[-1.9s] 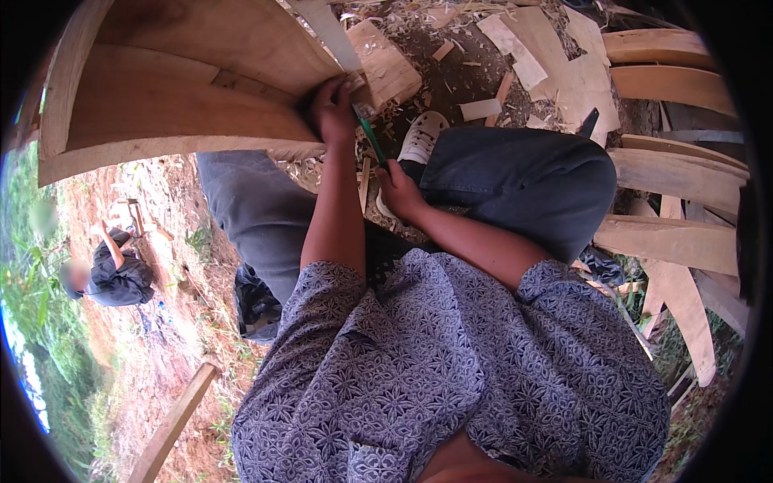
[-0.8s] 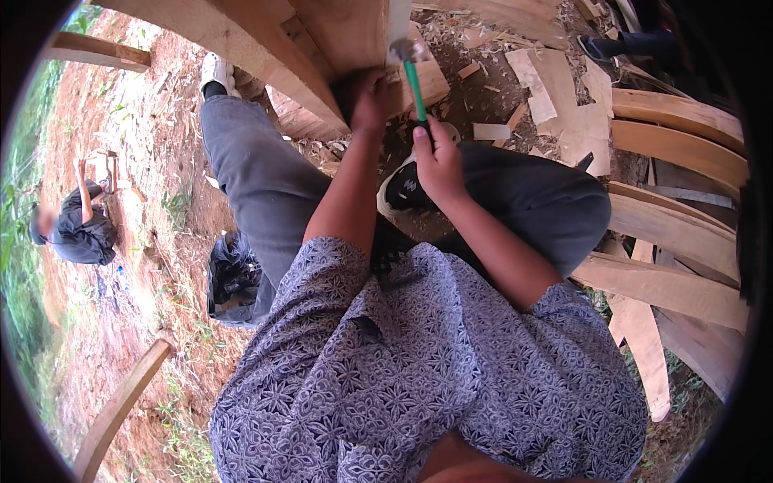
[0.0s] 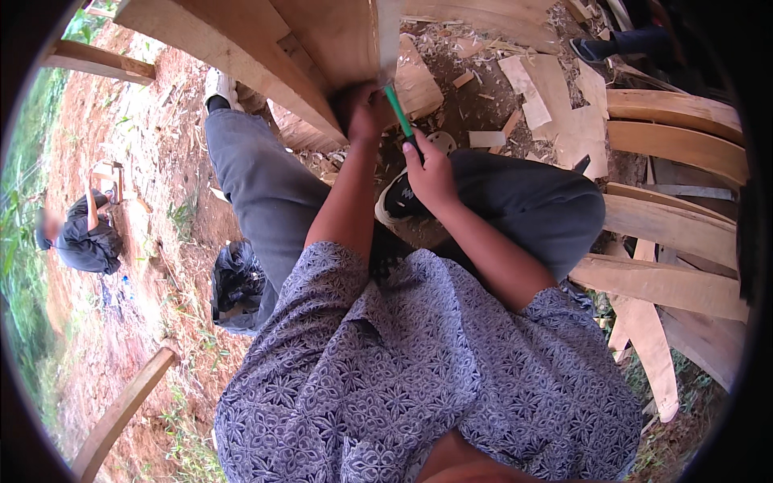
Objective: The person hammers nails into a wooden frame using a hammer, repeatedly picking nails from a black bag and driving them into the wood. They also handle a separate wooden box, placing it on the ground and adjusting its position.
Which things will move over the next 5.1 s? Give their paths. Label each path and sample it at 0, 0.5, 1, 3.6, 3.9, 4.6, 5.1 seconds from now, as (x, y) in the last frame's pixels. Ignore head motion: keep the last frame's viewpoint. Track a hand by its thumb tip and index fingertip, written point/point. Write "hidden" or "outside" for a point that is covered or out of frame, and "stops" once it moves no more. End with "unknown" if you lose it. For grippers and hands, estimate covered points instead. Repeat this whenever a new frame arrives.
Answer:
green-handled claw hammer: (403, 122) (410, 136) (401, 128) (442, 83) (417, 116) (436, 79) (422, 104)
curved wooden box frame: (302, 36) (309, 27) (325, 37) hidden hidden hidden (352, 59)
right hand: (407, 147)/(410, 133) (412, 161)/(416, 150) (403, 149)/(404, 141) (438, 114)/(438, 95) (421, 130)/(426, 111) (416, 120)/(418, 86) (423, 127)/(425, 105)

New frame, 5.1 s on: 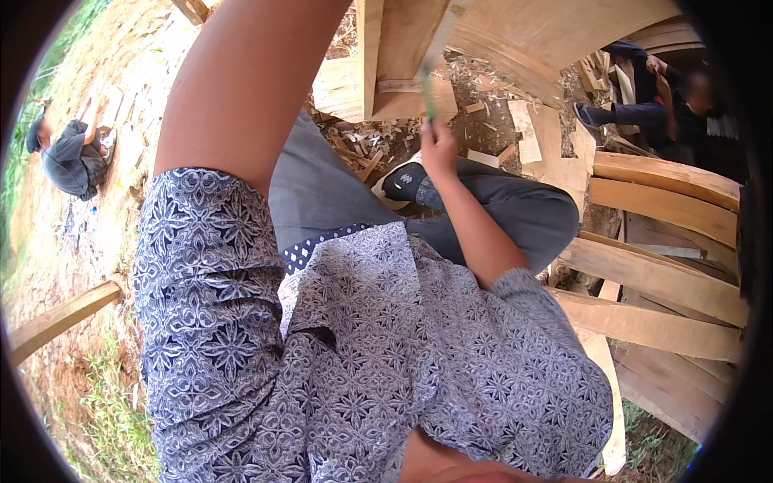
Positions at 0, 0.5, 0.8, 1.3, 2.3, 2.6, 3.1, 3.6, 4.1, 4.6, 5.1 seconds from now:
green-handled claw hammer: (430, 106) (410, 119) (438, 86) (418, 118) (422, 74) (408, 93) (447, 71) (425, 102) (545, 170) (521, 212) (545, 230)
curved wooden box frame: (401, 34) (402, 29) (395, 32) (402, 27) (396, 28) (394, 21) (394, 29) (399, 32) (383, 8) (298, 12) (316, 28)
right hand: (426, 126)/(432, 109) (406, 138)/(414, 128) (420, 110)/(429, 90) (417, 125)/(420, 114) (420, 97)/(419, 83) (408, 111)/(410, 104) (439, 94)/(438, 79) (423, 124)/(430, 111) (543, 190)/(526, 169) (502, 225)/(495, 244) (526, 236)/(516, 250)

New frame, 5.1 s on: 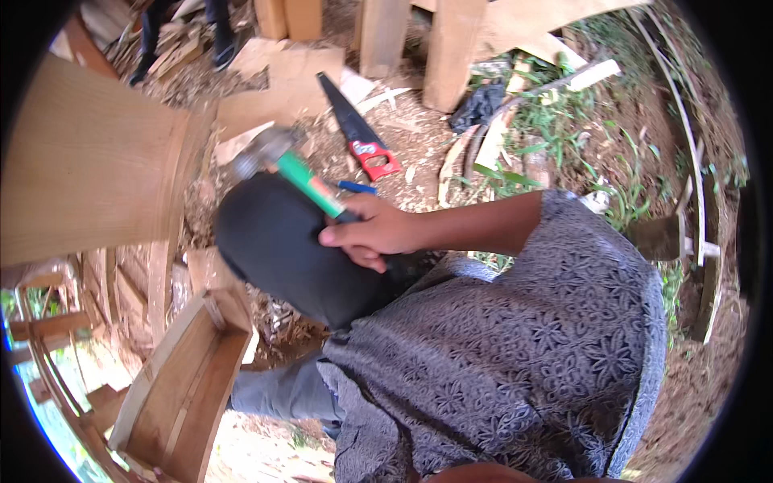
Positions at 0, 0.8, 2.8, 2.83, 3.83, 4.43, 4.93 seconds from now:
green-handled claw hammer: (320, 196) (377, 169) (377, 151) (377, 151) (380, 148) (385, 143) (388, 147)
curved wooden box frame: (184, 392) (203, 310) (223, 305) (224, 306) (214, 309) (232, 311) (236, 315)
left hand: (153, 456)/(120, 456) (241, 395)/(204, 414) (248, 359)/(224, 344) (251, 358)/(226, 344) (243, 367)/(202, 345) (260, 349)/(219, 337) (321, 300)/(308, 279)
right hand: (326, 234)/(347, 241) (365, 199)/(390, 212) (376, 176)/(395, 193) (376, 175)/(395, 192) (381, 166)/(398, 186) (390, 157)/(401, 183) (390, 160)/(402, 183)

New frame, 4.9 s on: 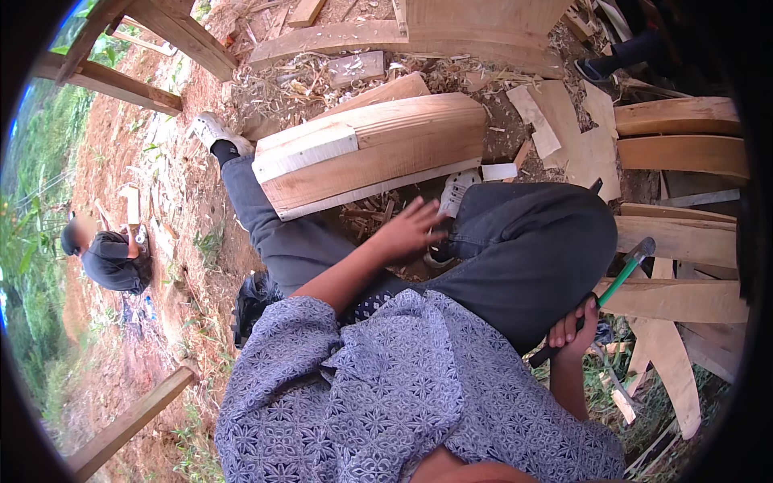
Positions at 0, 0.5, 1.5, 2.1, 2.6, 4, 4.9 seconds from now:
green-handled claw hammer: (604, 296) (603, 296) (605, 286) (600, 279) (601, 277) (614, 279) hidden
curved wooden box frame: (372, 153) (374, 146) (374, 117) (363, 103) (376, 112) (376, 115) (355, 125)
left hand: (424, 245)/(444, 228) (362, 185)/(366, 139) (341, 161)/(365, 111) (342, 128)/(360, 91) (343, 128)/(339, 112) (471, 211)/(456, 166) unknown
right hand: (596, 299)/(580, 310) (594, 299)/(578, 311) (597, 292)/(579, 303) (590, 285)/(574, 295) (591, 283)/(574, 293) (608, 277)/(592, 287) (590, 288)/(575, 294)

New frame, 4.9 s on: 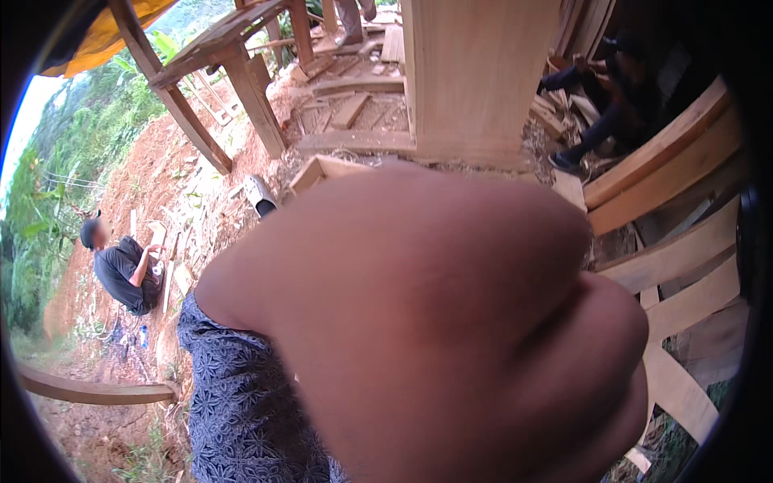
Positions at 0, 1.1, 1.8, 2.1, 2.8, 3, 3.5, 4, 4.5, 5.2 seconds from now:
curved wooden box frame: (338, 167) (338, 167) (338, 167) (338, 167) (338, 167) (338, 167) (338, 167) (338, 167) (452, 160) (414, 121)
left hand: (577, 375)/(584, 390) (390, 277)/(384, 240) (387, 251)/(384, 219) (370, 248)/(367, 218) (362, 239)/(368, 216) (365, 241)/(371, 217) (368, 244)/(369, 215) (364, 238)/(368, 213) (366, 244)/(367, 216) (359, 202)/(360, 194)
right hand: (550, 294)/(540, 305) (549, 304)/(536, 316) (543, 304)/(531, 315) (541, 303)/(530, 316) (550, 309)/(537, 321) (555, 310)/(542, 320) (555, 307)/(543, 320) (552, 307)/(538, 319) (549, 303)/(536, 316) (556, 301)/(544, 311)

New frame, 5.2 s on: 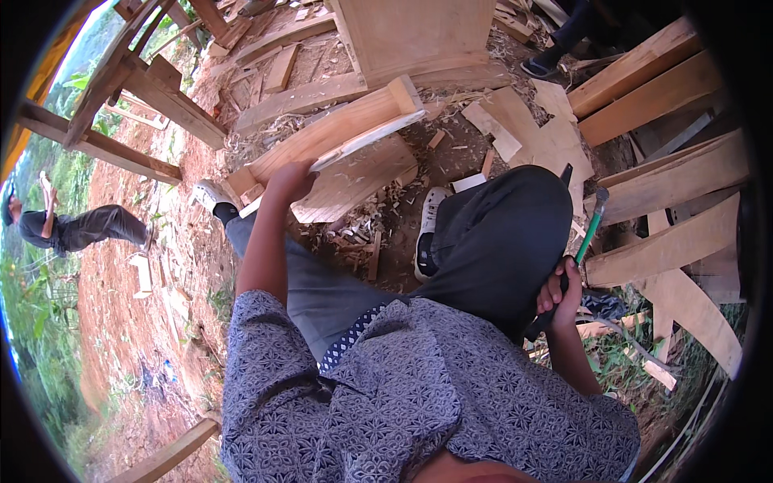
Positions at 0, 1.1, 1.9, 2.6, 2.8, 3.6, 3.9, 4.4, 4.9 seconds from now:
green-handled claw hammer: (583, 248) (585, 244) (562, 237) (560, 251) (551, 247) (504, 122) (475, 121) (480, 97) (494, 54)
curved wooden box frame: (329, 142) (325, 149) (336, 147) (345, 145) (347, 147) (354, 163) (355, 156) stops
left hand: (316, 175)/(315, 164) (325, 169)/(315, 159) (315, 191)/(294, 171) (319, 194)/(301, 188) (327, 192)/(309, 188) (300, 192)/(291, 174) (302, 189)/(296, 168) stops
right hand: (574, 258)/(561, 270) (579, 255)/(566, 267) (546, 255)/(538, 261) (543, 265)/(534, 272) (534, 263)/(525, 270) (492, 141)/(486, 150) (471, 123)/(479, 132) (476, 104)/(477, 113) (478, 74)/(478, 78)

